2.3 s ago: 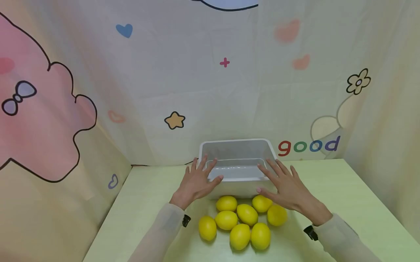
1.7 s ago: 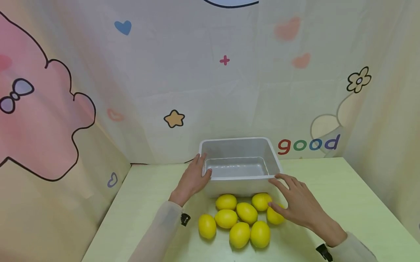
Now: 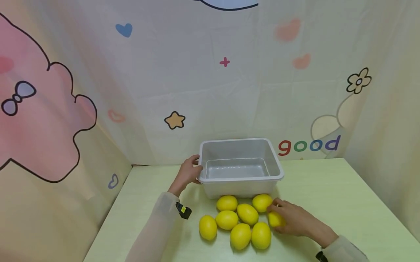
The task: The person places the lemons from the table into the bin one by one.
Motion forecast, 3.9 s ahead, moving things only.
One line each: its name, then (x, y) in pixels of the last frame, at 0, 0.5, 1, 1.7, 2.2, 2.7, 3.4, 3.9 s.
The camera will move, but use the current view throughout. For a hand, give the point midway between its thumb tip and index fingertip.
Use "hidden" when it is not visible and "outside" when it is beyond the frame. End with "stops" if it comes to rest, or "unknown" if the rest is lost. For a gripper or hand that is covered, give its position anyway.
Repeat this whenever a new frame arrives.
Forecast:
yellow lemon: (277, 220) (277, 224) (279, 216) (270, 191) (264, 174) (254, 156) (241, 138) (239, 133)
right hand: (268, 215) (268, 221) (270, 214) (260, 189) (255, 173) (247, 157) (236, 142) (236, 138)

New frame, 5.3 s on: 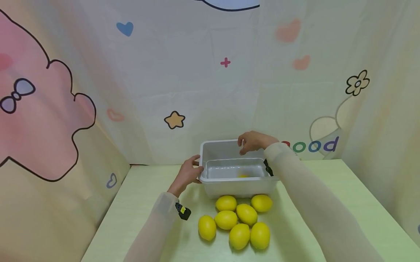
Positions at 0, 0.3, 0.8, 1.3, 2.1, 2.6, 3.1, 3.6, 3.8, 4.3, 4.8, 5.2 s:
yellow lemon: (260, 237) (260, 237) (260, 237) (260, 237) (260, 237) (260, 237) (260, 237) (260, 237) (261, 238) (263, 243) (264, 245) (268, 236)
right hand: (240, 149) (239, 148) (241, 148) (245, 155) (250, 179) (255, 199) (257, 221) (253, 234) (254, 235) (256, 238) (256, 241) (260, 234)

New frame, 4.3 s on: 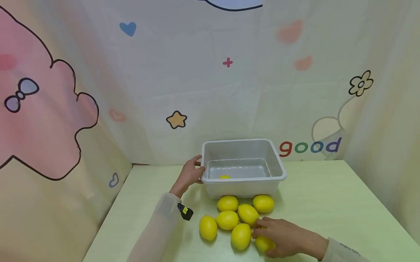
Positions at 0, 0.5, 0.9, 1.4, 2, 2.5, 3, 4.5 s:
yellow lemon: (264, 243) (265, 246) (269, 237) (272, 214) (268, 195) (266, 176) (262, 159) (251, 136)
right hand: (258, 239) (257, 242) (261, 234) (263, 213) (258, 194) (256, 176) (253, 160) (245, 141)

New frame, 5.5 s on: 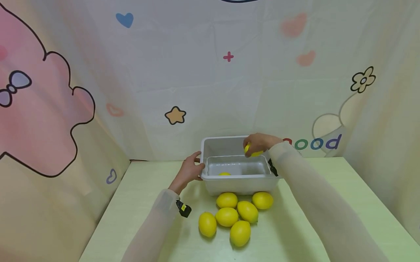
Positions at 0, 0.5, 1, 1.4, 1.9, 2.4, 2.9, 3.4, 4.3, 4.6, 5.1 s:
yellow lemon: (253, 150) (254, 173) hidden hidden hidden hidden hidden hidden hidden hidden hidden
yellow lemon: (262, 200) (262, 200) (262, 200) (262, 200) (262, 200) (262, 200) (262, 200) (262, 200) (262, 200) (262, 202) (264, 211)
right hand: (245, 151) (245, 149) (243, 148) (245, 149) (247, 157) (251, 167) (255, 182) (256, 195) (258, 201) (257, 201) (257, 207)

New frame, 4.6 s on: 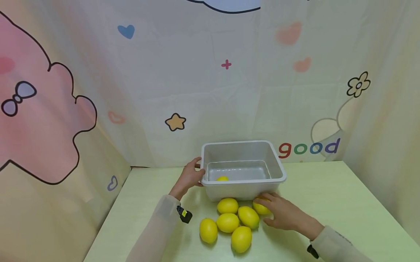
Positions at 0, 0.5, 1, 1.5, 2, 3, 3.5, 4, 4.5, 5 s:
yellow lemon: (262, 207) (265, 215) (267, 218) (271, 218) (268, 213) (265, 187) (264, 172) (260, 160) (254, 148) (249, 140)
right hand: (258, 206) (258, 212) (261, 217) (263, 216) (260, 210) (256, 184) (255, 172) (251, 161) (247, 150) (244, 143)

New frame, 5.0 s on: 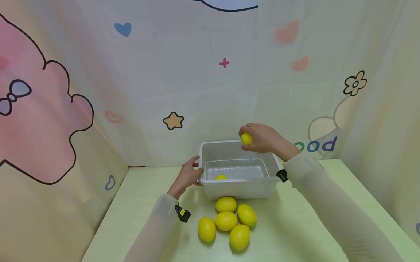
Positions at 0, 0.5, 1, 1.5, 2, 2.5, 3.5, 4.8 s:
yellow lemon: (247, 139) (246, 138) (247, 143) (250, 150) (251, 155) (232, 172) stops
right hand: (242, 142) (240, 142) (241, 147) (242, 152) (242, 156) (240, 156) (240, 152) (241, 183)

